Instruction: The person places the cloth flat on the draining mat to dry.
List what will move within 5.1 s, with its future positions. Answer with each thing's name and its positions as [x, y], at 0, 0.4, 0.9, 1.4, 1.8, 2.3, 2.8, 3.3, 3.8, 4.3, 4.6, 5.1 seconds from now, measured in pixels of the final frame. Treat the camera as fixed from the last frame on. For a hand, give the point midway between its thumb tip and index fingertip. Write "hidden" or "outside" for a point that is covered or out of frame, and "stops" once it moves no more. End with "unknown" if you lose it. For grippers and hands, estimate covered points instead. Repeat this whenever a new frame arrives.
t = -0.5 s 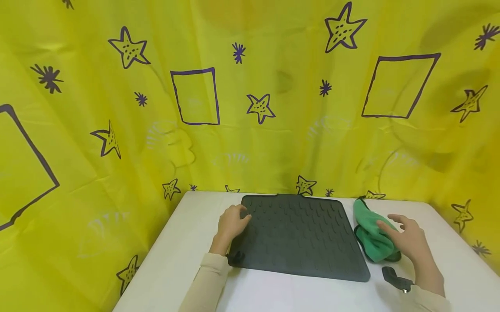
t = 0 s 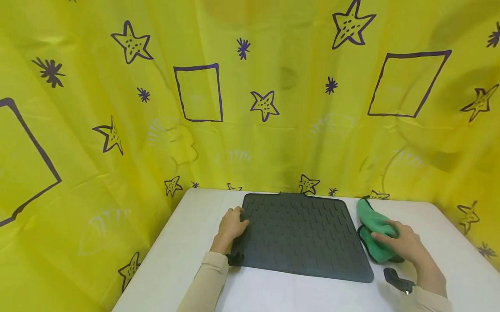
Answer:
green cloth with black trim: [377, 231] [376, 231] [377, 231] [379, 231] [379, 229] [379, 226] [377, 220] [365, 216] [349, 213] [331, 213] [319, 215] [301, 218]
right hand: [385, 228] [383, 231] [391, 233] [392, 226] [393, 221] [395, 214] [393, 206] [382, 201] [367, 200] [346, 200] [333, 201] [314, 206]

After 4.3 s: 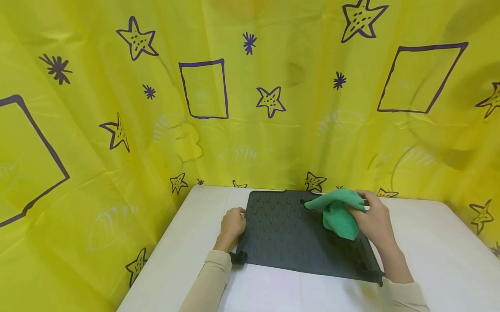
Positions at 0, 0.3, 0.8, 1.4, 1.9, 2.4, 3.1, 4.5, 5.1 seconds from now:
green cloth with black trim: [339, 211] [326, 213] [308, 216] [301, 226] [301, 228] [305, 228] [308, 229] stops
left hand: [248, 216] [248, 216] [247, 215] [247, 215] [248, 215] [253, 214] [283, 231] [298, 245] [297, 244]
right hand: [355, 198] [341, 200] [322, 204] [314, 216] [314, 222] [320, 223] [337, 238] [337, 226] [336, 235]

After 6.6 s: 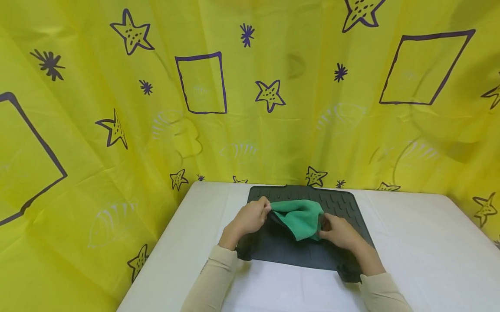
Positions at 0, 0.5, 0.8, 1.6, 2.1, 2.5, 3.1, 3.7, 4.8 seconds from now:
left hand: [273, 210] [259, 206] [255, 207] [255, 218] [250, 205] [250, 208] [252, 211] [251, 215] [269, 204]
right hand: [324, 230] [332, 226] [345, 219] [351, 221] [364, 217] [365, 223] [365, 237] [360, 213] [362, 224]

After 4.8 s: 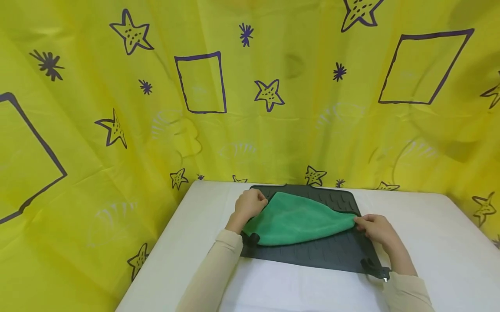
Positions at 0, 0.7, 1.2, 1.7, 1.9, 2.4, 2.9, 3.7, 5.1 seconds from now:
green cloth with black trim: [297, 220] [301, 220] [294, 215] [292, 211] [291, 211] [290, 214] [291, 215] [291, 208] [288, 212]
left hand: [268, 203] [282, 195] [271, 189] [265, 188] [263, 189] [263, 193] [260, 216] [263, 223] [260, 226]
right hand: [361, 223] [361, 225] [355, 209] [351, 195] [348, 191] [343, 196] [344, 213] [342, 197] [313, 228]

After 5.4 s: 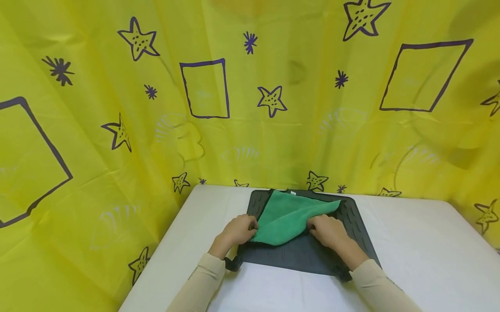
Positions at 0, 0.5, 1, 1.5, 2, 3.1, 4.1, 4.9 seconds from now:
green cloth with black trim: [291, 217] [298, 218] [300, 221] [302, 224] [305, 227] [306, 231] [306, 231] [304, 224]
left hand: [260, 230] [260, 230] [260, 230] [261, 233] [262, 241] [264, 243] [272, 207] [269, 189]
right hand: [316, 233] [338, 235] [346, 241] [351, 248] [358, 252] [357, 255] [356, 210] [348, 199]

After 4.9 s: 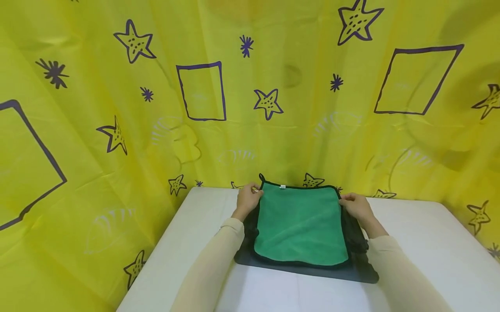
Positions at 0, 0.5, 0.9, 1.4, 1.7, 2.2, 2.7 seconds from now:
left hand: [266, 191] [267, 189] [266, 199] [258, 234] [262, 248] [262, 241] [260, 248]
right hand: [344, 201] [342, 200] [343, 210] [348, 238] [350, 253] [357, 248] [357, 253]

